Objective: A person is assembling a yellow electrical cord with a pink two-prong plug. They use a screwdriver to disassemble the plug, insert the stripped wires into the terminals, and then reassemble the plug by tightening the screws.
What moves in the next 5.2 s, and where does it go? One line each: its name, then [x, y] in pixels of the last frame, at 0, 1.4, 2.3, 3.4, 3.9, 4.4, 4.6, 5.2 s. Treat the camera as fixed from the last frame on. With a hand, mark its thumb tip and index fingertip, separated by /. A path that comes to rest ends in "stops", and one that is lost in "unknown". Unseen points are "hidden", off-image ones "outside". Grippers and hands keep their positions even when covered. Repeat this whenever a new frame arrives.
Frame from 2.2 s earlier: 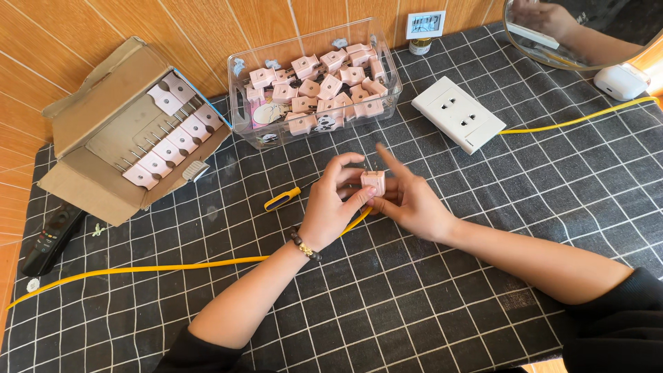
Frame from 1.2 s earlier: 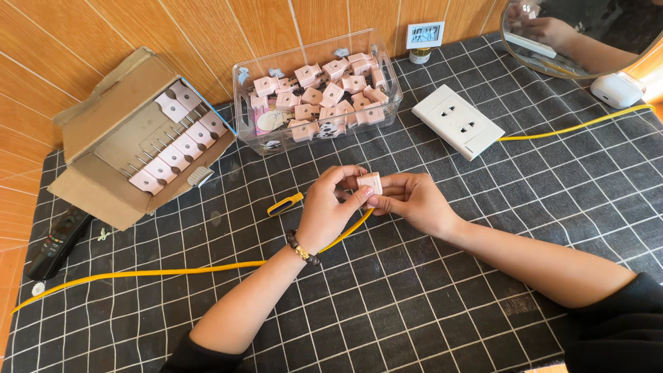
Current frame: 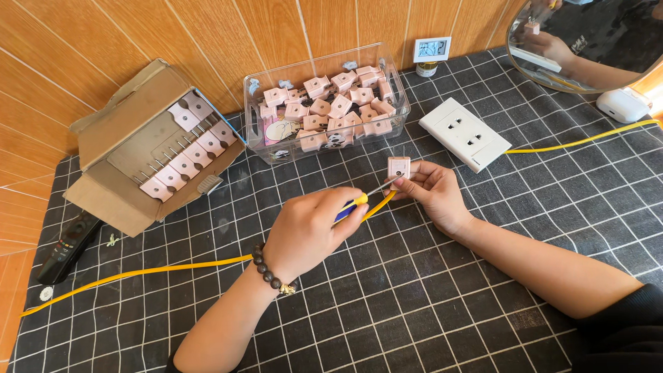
pink plug with yellow cord: [399, 170] [392, 177] [388, 179] [409, 162] [404, 164] [400, 171] stops
yellow-handled screwdriver: [357, 203] [369, 203] [372, 204] [354, 193] [352, 198] [350, 201] [354, 200] [315, 186]
left hand: [361, 206]/[363, 196] [369, 218]/[368, 205] [376, 218]/[375, 211] [354, 202]/[358, 188] [350, 188]/[363, 199] [358, 205]/[365, 192] [355, 207]/[366, 199] [324, 188]/[329, 178]
right hand: [392, 177]/[391, 172] [385, 187]/[390, 181] [383, 190]/[387, 184] [400, 176]/[412, 165] [396, 176]/[408, 166] [393, 182]/[402, 172] [393, 184]/[402, 177] [389, 180]/[392, 169]

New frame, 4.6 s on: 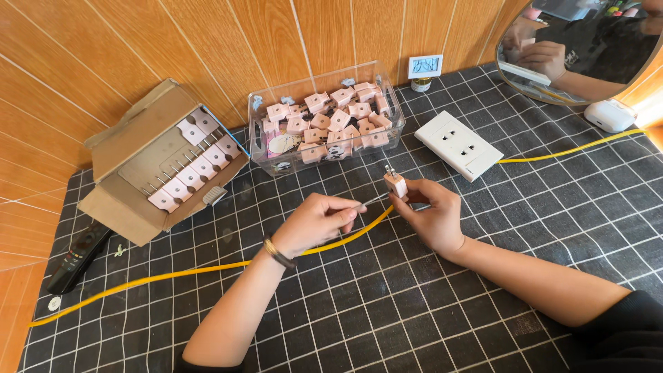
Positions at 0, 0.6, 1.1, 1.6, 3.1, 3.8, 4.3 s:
pink plug with yellow cord: [396, 184] [395, 180] [399, 187] [388, 216] [363, 212] [362, 218] [362, 218]
yellow-handled screwdriver: [354, 208] [317, 196] [313, 200] stops
white power strip: [459, 146] [459, 146] [459, 146] [459, 146] [382, 222] stops
left hand: [355, 216]/[365, 208] [326, 198]/[331, 189] [412, 268]/[417, 262] [391, 231]/[387, 210] [372, 222]/[367, 208] [373, 250]/[365, 199] [373, 249]/[359, 191]
right hand: [392, 194]/[400, 186] [388, 190]/[391, 179] [398, 187]/[380, 174] [380, 205]/[385, 225] [378, 253]/[372, 200] [383, 246]/[374, 199] [382, 246]/[374, 188]

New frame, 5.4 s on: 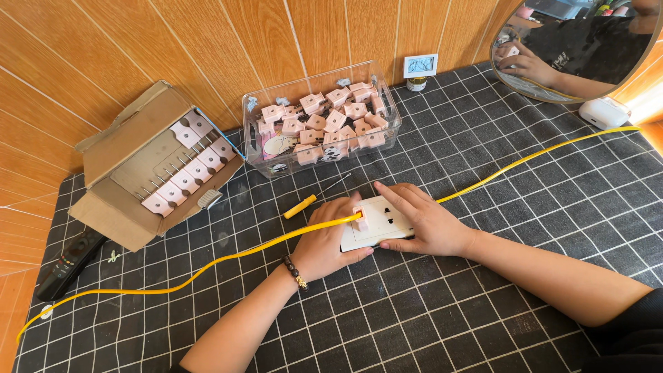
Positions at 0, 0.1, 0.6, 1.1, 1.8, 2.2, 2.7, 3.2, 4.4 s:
right hand: [380, 247]/[374, 185] [380, 246]/[371, 187] [379, 246]/[371, 196] [379, 247]/[370, 190] [380, 246]/[371, 199] [380, 246]/[371, 200] [380, 245]/[371, 198] [380, 246]/[374, 188] [379, 247]/[371, 191]

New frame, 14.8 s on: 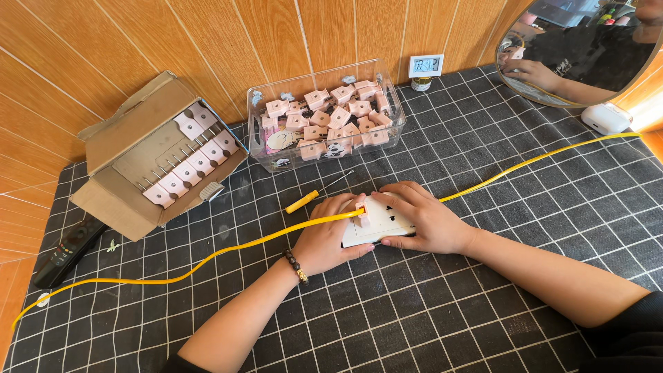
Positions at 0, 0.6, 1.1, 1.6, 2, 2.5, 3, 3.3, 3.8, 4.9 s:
right hand: [381, 242]/[373, 195] [382, 242]/[373, 193] [383, 243]/[378, 181] [380, 244]/[374, 188] [381, 244]/[374, 193] [380, 242]/[374, 193] [383, 244]/[381, 178] [380, 242]/[374, 195] stops

